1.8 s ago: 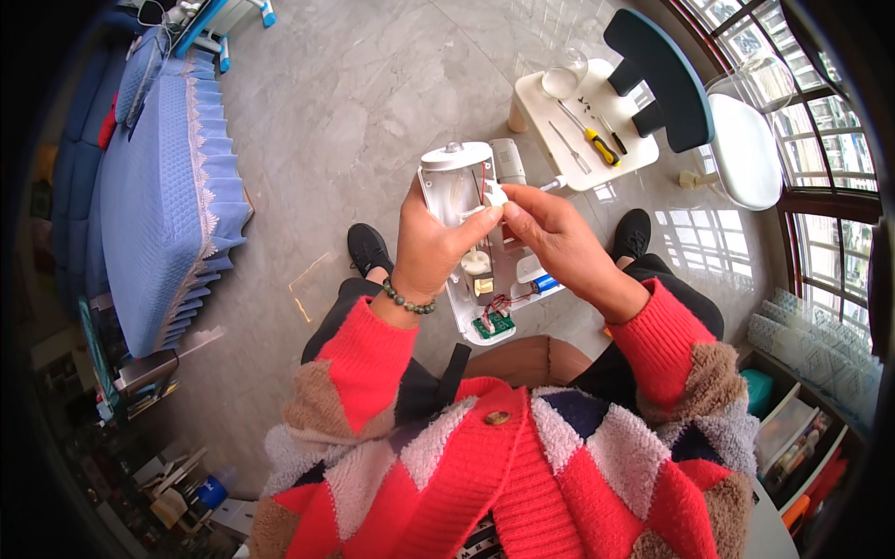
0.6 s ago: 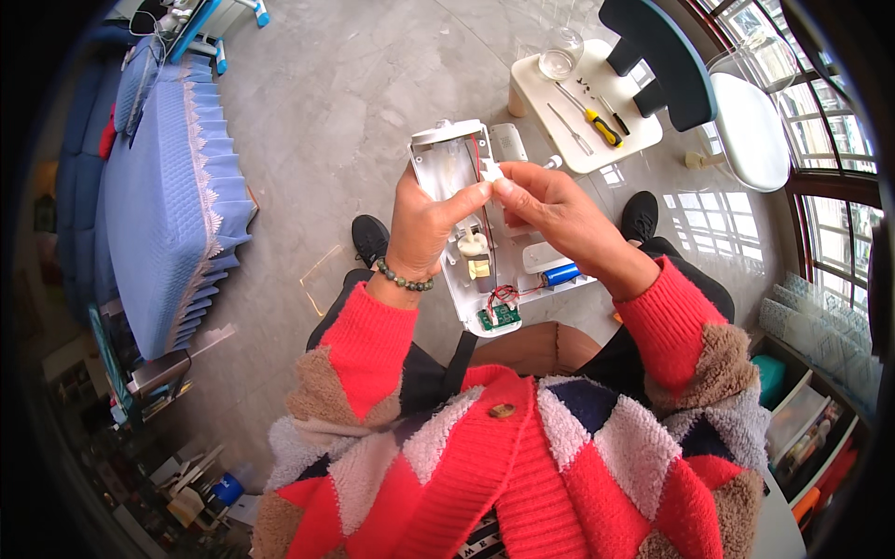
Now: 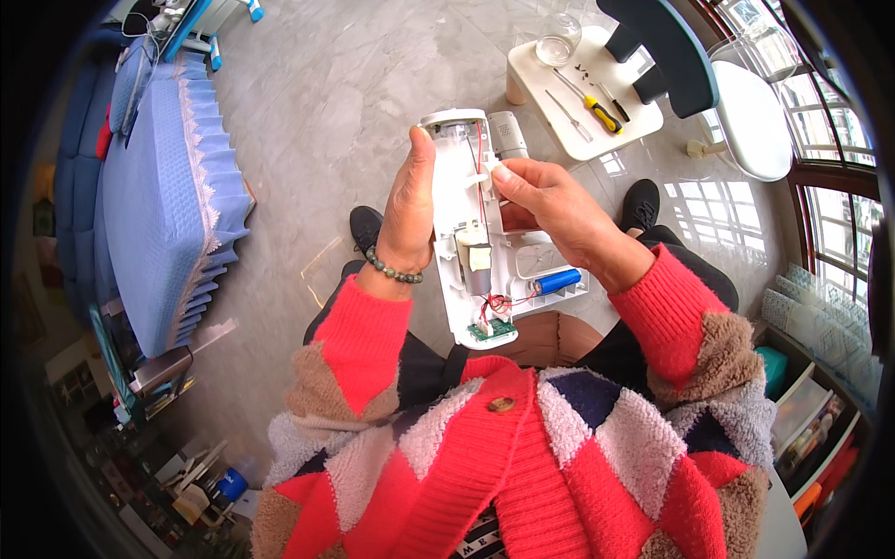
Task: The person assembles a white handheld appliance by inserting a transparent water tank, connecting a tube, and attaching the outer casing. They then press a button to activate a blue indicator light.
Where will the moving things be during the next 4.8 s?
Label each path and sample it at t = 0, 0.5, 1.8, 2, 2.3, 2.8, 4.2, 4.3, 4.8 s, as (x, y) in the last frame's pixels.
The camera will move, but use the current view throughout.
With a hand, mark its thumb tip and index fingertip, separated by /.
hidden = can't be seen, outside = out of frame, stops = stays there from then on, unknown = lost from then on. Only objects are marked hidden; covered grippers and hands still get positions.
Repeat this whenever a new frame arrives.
open white spray gun body: (474, 235) (472, 226) (465, 202) (453, 198) (455, 198) (466, 196) (467, 192) (464, 195) (476, 209)
left hand: (406, 130)/(475, 137) (396, 133)/(471, 136) (406, 148)/(471, 136) (391, 143)/(466, 129) (391, 147)/(459, 127) (401, 154)/(464, 133) (410, 162)/(474, 130) (405, 169)/(466, 130) (429, 196)/(477, 136)
right hand: (489, 167)/(475, 180) (495, 153)/(472, 165) (491, 170)/(524, 105) (504, 176)/(525, 110) (513, 192)/(509, 146) (519, 184)/(506, 141) (515, 182)/(495, 134) (516, 183)/(497, 135) (527, 180)/(501, 129)

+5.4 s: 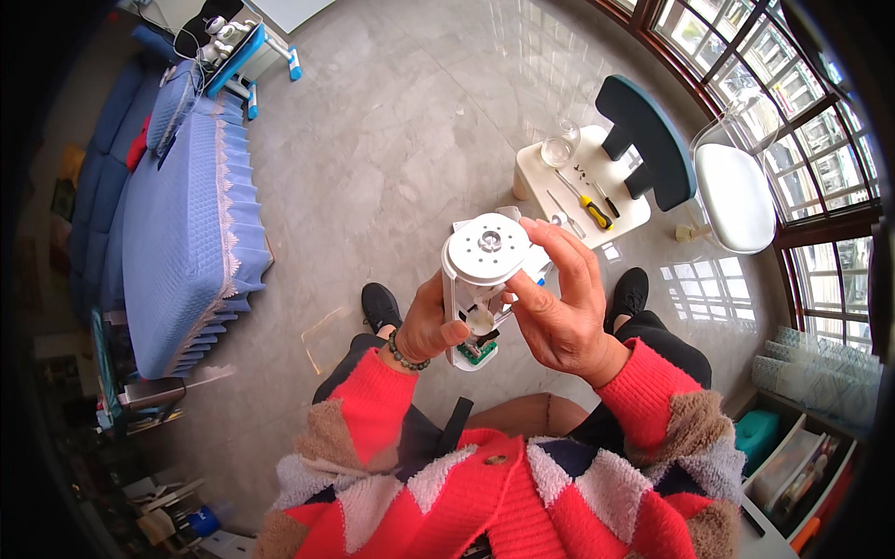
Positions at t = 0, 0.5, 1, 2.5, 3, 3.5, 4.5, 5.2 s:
open white spray gun body: (484, 298) (483, 299) (483, 303) (459, 273) (457, 277) (474, 282) (461, 282) (456, 279)
left hand: (463, 331)/(483, 245) (462, 340)/(477, 252) (446, 280)/(489, 244) (413, 229)/(457, 225) (407, 260)/(462, 219) (419, 233)/(478, 225) (410, 225)/(464, 232) (399, 224)/(458, 224)
right hand: (516, 294)/(502, 264) (513, 304)/(502, 279) (520, 280)/(504, 233) (499, 298)/(476, 274) (484, 318)/(491, 282) (478, 303)/(489, 271) (491, 298)/(471, 278) (491, 299)/(469, 279)

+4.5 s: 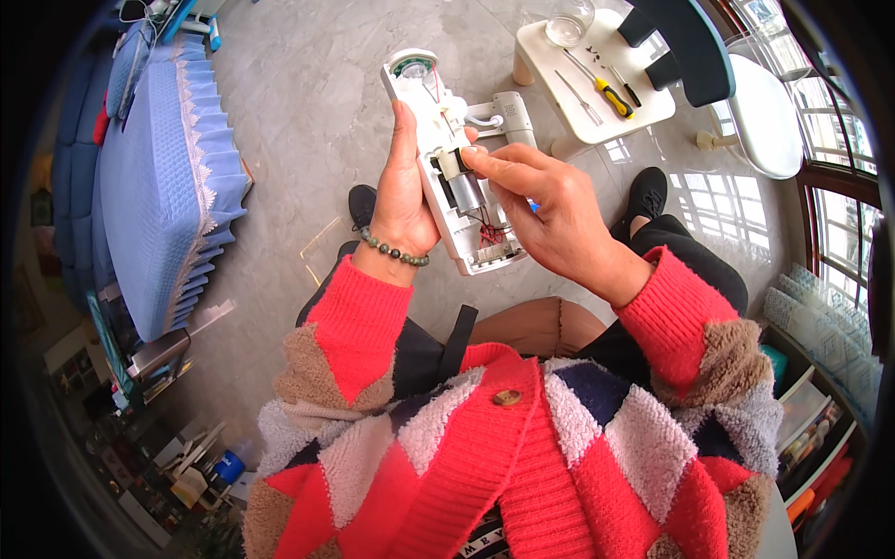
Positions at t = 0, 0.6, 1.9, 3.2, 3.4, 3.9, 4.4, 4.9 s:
open white spray gun body: (456, 168) (449, 165) (401, 150) (383, 143) (382, 143) (374, 142) (383, 127) (402, 121)
left hand: (385, 102)/(456, 107) (372, 104)/(448, 100) (309, 103)/(397, 72) (235, 166)/(341, 50) (236, 178)/(346, 48) (236, 211)/(381, 69) (255, 161)/(395, 68) (298, 115)/(395, 65)
right hand: (496, 186)/(468, 160) (497, 187)/(466, 160) (495, 210)/(508, 207) (467, 243)/(461, 203) (468, 242)/(459, 204) (473, 235)/(456, 203) (476, 218)/(454, 191) (483, 192)/(463, 184)

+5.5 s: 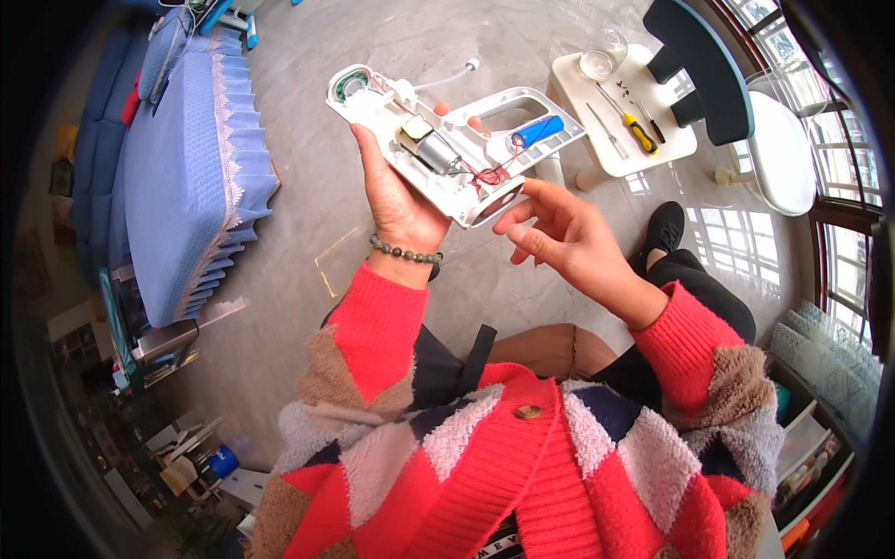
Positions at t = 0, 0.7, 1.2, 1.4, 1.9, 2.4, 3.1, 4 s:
open white spray gun body: (442, 144) (457, 153) (454, 154) stops
left hand: (345, 127)/(413, 95) (368, 127)/(438, 104) (373, 127)/(449, 110) (376, 127)/(449, 111) (375, 125)/(454, 115) (371, 125)/(446, 106) (374, 124)/(443, 102) (367, 120)/(449, 100)
right hand: (508, 226)/(503, 187) (510, 216)/(534, 200) (511, 213)/(531, 203) (509, 216)/(533, 202) (508, 220)/(532, 204) (510, 223)/(533, 199) (510, 226)/(529, 195) (509, 233)/(533, 208)

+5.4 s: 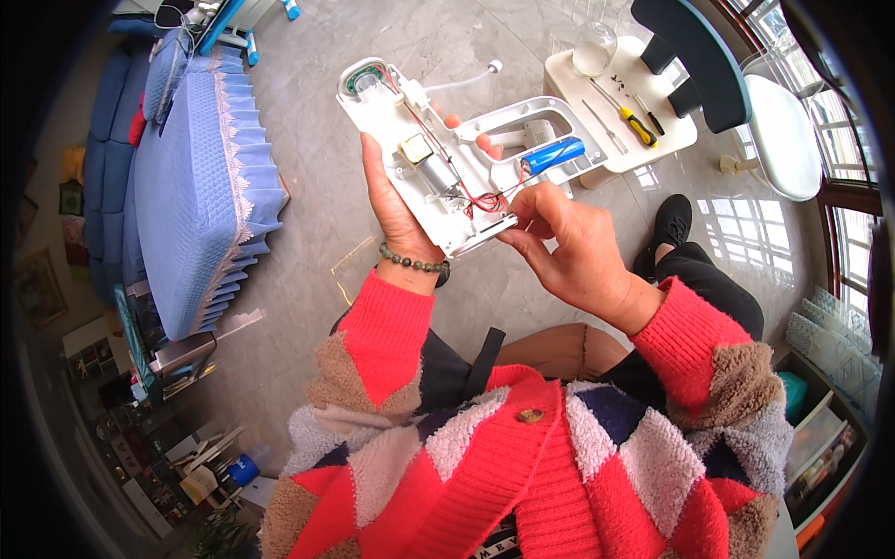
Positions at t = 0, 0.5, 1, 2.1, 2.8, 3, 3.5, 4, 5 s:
open white spray gun body: (441, 161) (437, 156) (467, 161) (488, 166) (513, 183) (515, 186) (518, 191) (521, 192) (525, 196)
left hand: (361, 133)/(437, 104) (353, 132)/(438, 101) (395, 138)/(471, 109) (511, 182)/(494, 129) (537, 213)/(521, 152) (539, 221)/(527, 160) (540, 224)/(529, 162) (537, 220)/(526, 164) (544, 228)/(532, 174)
right hand: (507, 236)/(522, 214) (535, 243)/(517, 215) (511, 238)/(486, 190) (555, 164)/(518, 181) (520, 170)/(531, 164) (517, 174)/(532, 174) (523, 173)/(535, 181) (528, 147)/(545, 139) (516, 144)/(529, 143)

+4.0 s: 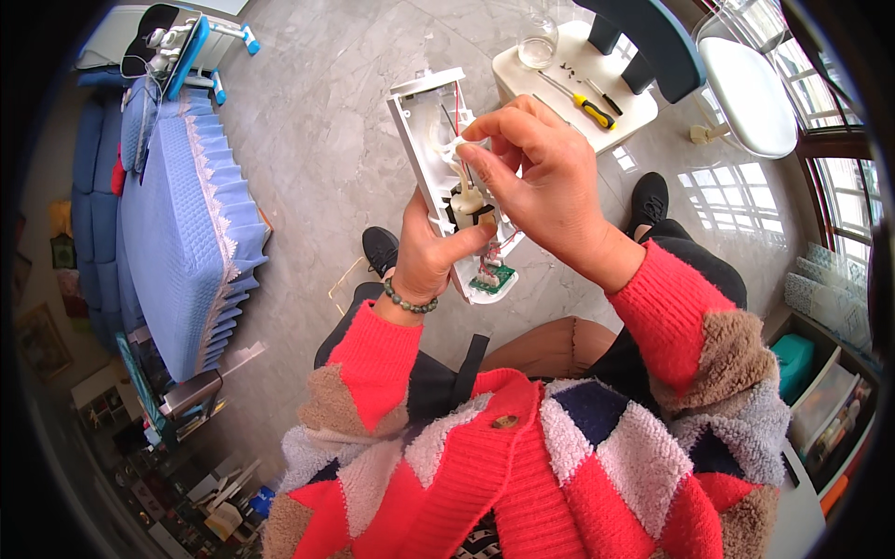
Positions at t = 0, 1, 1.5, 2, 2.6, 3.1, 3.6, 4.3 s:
left hand: (486, 226)/(471, 172) (496, 232)/(479, 180) (497, 232)/(479, 181) (474, 226)/(481, 175) (466, 241)/(489, 175) (493, 229)/(483, 176) stops
right hand: (461, 157)/(477, 145) (451, 154)/(465, 151) (455, 153)/(461, 153) (471, 130)/(470, 126) (477, 127)/(478, 119) (470, 134)/(467, 137) (461, 139)/(468, 143) (462, 136)/(464, 137)

